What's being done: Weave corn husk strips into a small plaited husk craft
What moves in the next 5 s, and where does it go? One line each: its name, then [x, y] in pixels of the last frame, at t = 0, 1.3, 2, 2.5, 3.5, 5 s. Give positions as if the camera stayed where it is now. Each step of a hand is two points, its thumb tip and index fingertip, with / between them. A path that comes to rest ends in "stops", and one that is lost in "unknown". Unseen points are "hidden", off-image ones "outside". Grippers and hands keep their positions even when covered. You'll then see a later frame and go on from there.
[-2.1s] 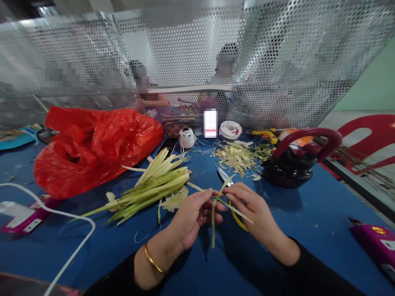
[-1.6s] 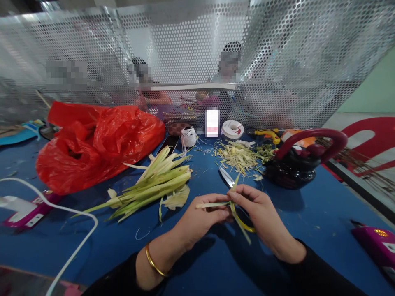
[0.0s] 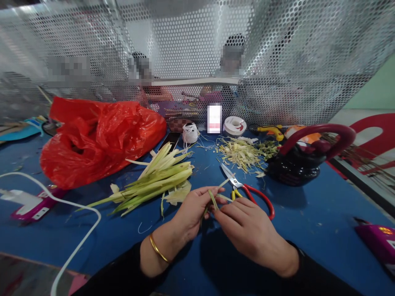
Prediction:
small plaited corn husk craft: [214, 203] [222, 199] [216, 194] [225, 203] [221, 196] [225, 198]
left hand: [222, 188]/[225, 191] [227, 190]/[227, 197] [219, 189]/[220, 193] [236, 202]/[232, 209] [227, 197]/[227, 199] [228, 200]/[233, 198]
right hand: [222, 219]/[213, 217] [228, 190]/[233, 199] [233, 200]/[222, 194] [233, 194]/[226, 199] [231, 194]/[227, 195] [234, 194]/[228, 198]

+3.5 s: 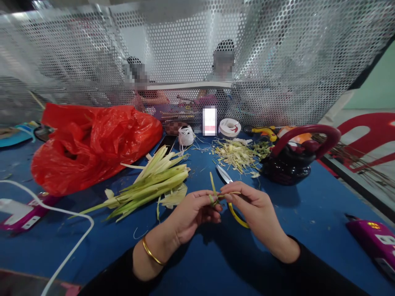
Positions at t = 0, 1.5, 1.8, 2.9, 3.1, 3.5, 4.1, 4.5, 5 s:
small plaited corn husk craft: [215, 198] [220, 199] [221, 200] [216, 198] [220, 202] [223, 209] [212, 195] [210, 195] [221, 206]
left hand: [222, 199]/[222, 201] [223, 202]/[228, 199] [227, 204]/[231, 204] [227, 207]/[230, 205] [227, 211]/[227, 218] [227, 217]/[229, 220] [215, 185]/[221, 192] [209, 181]/[216, 186] [226, 196]/[223, 216]
right hand: [225, 195]/[222, 197] [229, 195]/[223, 200] [231, 197]/[224, 200] [219, 209]/[214, 214] [221, 205]/[218, 213] [223, 195]/[220, 199] [220, 196]/[219, 200] [222, 192]/[226, 201] [223, 190]/[225, 200]

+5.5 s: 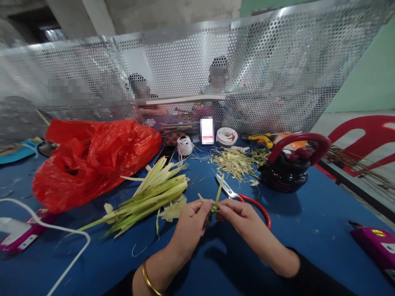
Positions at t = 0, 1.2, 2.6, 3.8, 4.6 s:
left hand: [216, 198]/[221, 210] [227, 212]/[224, 220] [226, 212]/[222, 223] [219, 208]/[216, 203] [222, 209]/[221, 201]
right hand: [217, 206]/[216, 214] [223, 204]/[220, 200] [224, 203]/[226, 211] [216, 216]/[224, 230] [209, 216]/[207, 215]

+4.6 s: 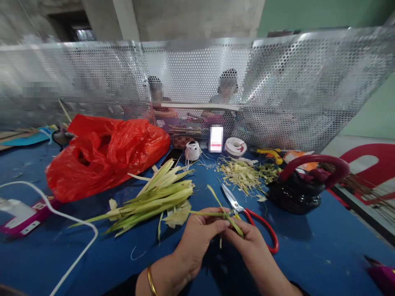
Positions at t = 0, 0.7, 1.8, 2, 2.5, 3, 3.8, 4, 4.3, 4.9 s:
small plaited corn husk craft: [226, 216] [221, 212] [219, 214] [226, 221] [228, 220] [225, 224] [227, 223] [218, 203] [221, 207] [222, 210]
left hand: [232, 222]/[229, 212] [224, 213]/[223, 209] [221, 212]/[222, 209] [229, 226]/[225, 220] [230, 212]/[230, 224] [235, 224]/[233, 235] [234, 222]/[234, 236] [222, 204]/[226, 204] [225, 209]/[228, 205] [226, 213]/[229, 208]
right hand: [217, 227]/[213, 226] [217, 225]/[227, 238] [221, 223]/[226, 240] [225, 210]/[226, 215] [227, 207]/[230, 215] [226, 211]/[229, 217] [232, 212]/[229, 208] [235, 205]/[237, 201] [218, 222]/[215, 217] [215, 227]/[212, 224]

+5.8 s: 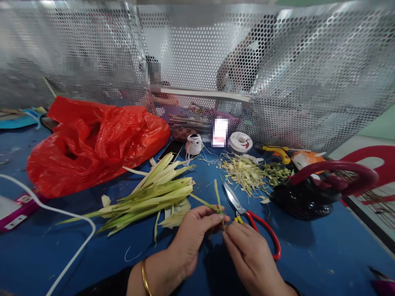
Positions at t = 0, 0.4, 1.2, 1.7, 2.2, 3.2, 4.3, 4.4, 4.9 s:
left hand: [227, 215]/[226, 211] [226, 216]/[226, 213] [226, 215]/[225, 222] [228, 216]/[227, 220] [221, 208]/[230, 219] [214, 204]/[225, 205] [227, 213]/[227, 213] [227, 212]/[227, 212] [221, 207]/[218, 204]
right hand: [226, 232]/[229, 250] [223, 242]/[228, 263] [229, 223]/[225, 229] [222, 222]/[217, 229] [227, 222]/[223, 229] [232, 215]/[230, 221] [233, 214]/[235, 225] [230, 217]/[230, 223] [229, 219]/[228, 231]

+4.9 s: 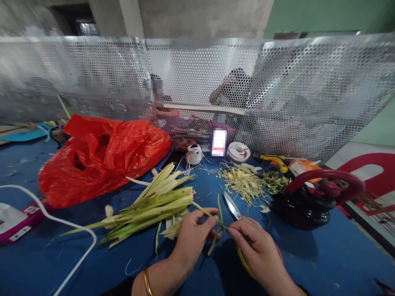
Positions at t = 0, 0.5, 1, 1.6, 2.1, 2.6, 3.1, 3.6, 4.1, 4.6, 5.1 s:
small plaited corn husk craft: [221, 226] [220, 228] [223, 244] [220, 233] [216, 228] [219, 230] [225, 235] [226, 233] [219, 222] [221, 229] [224, 230]
left hand: [221, 216]/[219, 213] [224, 220]/[226, 229] [241, 257]/[233, 278] [224, 219]/[230, 229] [218, 215]/[224, 217] [223, 221]/[227, 223] [232, 231]/[236, 241] [229, 231]/[232, 242] [226, 223]/[223, 233] [230, 233]/[228, 241] [230, 234]/[227, 247]
right hand: [229, 228]/[230, 241] [228, 234]/[226, 244] [227, 243]/[225, 222] [230, 253]/[221, 247] [228, 241]/[219, 242] [220, 261]/[208, 246] [232, 234]/[227, 240] [231, 228]/[235, 238] [238, 229]/[226, 222] [232, 241]/[222, 242] [235, 235]/[225, 238]

